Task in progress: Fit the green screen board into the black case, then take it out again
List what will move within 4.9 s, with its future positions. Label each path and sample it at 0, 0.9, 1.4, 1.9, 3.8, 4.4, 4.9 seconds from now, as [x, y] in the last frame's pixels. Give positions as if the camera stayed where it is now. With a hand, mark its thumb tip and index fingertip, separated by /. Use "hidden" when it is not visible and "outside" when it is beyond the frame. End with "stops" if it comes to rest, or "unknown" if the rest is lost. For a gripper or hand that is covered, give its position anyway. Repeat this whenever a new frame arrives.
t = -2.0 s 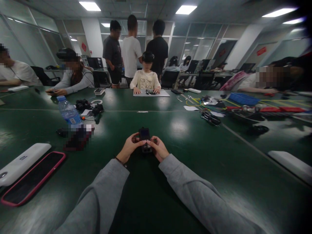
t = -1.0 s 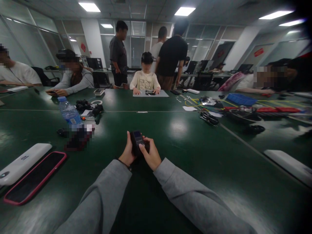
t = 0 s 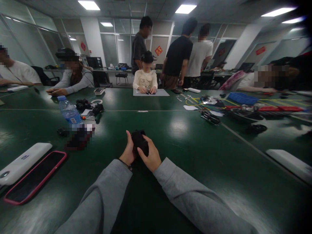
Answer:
green circuit board with screen: hidden [138, 142] [138, 142] [137, 142] [136, 140] [135, 137] [143, 136]
black case: [140, 143] [146, 138] [147, 137] [149, 135] [224, 139] stops
left hand: [129, 133]/[144, 136] [130, 132]/[144, 135] [130, 132]/[143, 135] [129, 131]/[142, 132] [128, 131]/[140, 131] [127, 131]/[139, 132] [126, 129]/[140, 128]
right hand: [140, 149]/[143, 136] [147, 142]/[148, 131] [150, 141]/[149, 130] [146, 142]/[152, 128] unknown

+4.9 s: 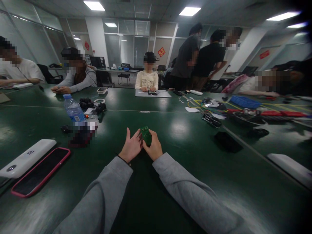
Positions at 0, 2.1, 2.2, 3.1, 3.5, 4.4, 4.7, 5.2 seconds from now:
black case: [228, 142] hidden hidden [147, 139] [142, 139] stops
left hand: [130, 129]/[143, 127] [134, 130]/[141, 130] [134, 130]/[141, 130] [147, 140]/[146, 132] [143, 138]/[141, 131] stops

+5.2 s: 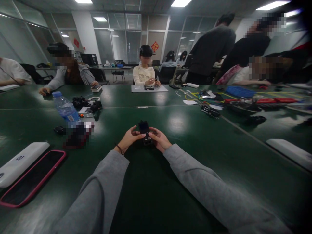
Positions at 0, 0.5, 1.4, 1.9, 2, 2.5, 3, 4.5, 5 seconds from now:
left hand: [144, 135]/[139, 126] [143, 135]/[138, 125] [145, 136]/[140, 126] [143, 133]/[139, 125] [143, 133]/[139, 125] [144, 133]/[138, 125] [144, 134]/[139, 125] [141, 128]/[146, 131] [139, 128]/[146, 131]
right hand: [150, 134]/[150, 128] [149, 137]/[149, 129] [149, 137]/[149, 129] [149, 137]/[149, 129] [149, 137]/[149, 129] [148, 137]/[149, 129] [148, 138]/[148, 129] [142, 141]/[148, 130] [142, 142]/[147, 131]

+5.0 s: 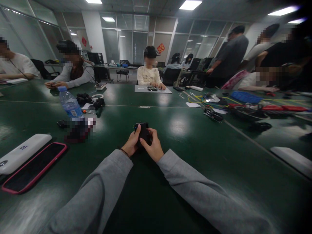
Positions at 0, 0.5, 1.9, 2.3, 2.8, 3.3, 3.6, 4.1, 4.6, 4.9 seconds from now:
green circuit board with screen: hidden [136, 131] [135, 131] [134, 131] [134, 131] [135, 132] [136, 132] [138, 135] stops
black case: [143, 134] [147, 130] [147, 130] [167, 122] [207, 131] [250, 140] stops
left hand: [139, 126]/[146, 129] [129, 124]/[141, 125] [129, 123]/[140, 126] [128, 123]/[140, 124] [128, 123]/[139, 124] [128, 123]/[139, 124] [130, 123]/[141, 124] [135, 124]/[147, 129] [139, 126]/[146, 134] [139, 125]/[146, 134]
right hand: [142, 139]/[147, 129] [151, 132]/[155, 123] [148, 136]/[151, 122] [171, 127]/[176, 116] unknown

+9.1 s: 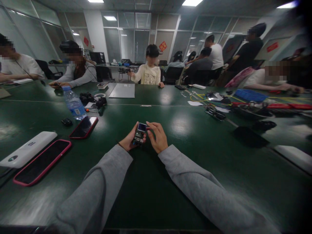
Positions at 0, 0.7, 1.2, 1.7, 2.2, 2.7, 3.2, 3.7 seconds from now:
left hand: [138, 123]/[146, 130] [139, 123]/[148, 131] [140, 123]/[151, 130] [140, 123]/[150, 131] [140, 124]/[148, 132] [139, 123]/[149, 131] [135, 122]/[148, 128] [133, 120]/[144, 122]
right hand: [149, 132]/[146, 124] [148, 132]/[146, 124] [147, 133]/[147, 125] [147, 133]/[147, 125] [148, 133]/[147, 126] [149, 132]/[148, 125] [142, 139]/[140, 131] [148, 132]/[145, 125]

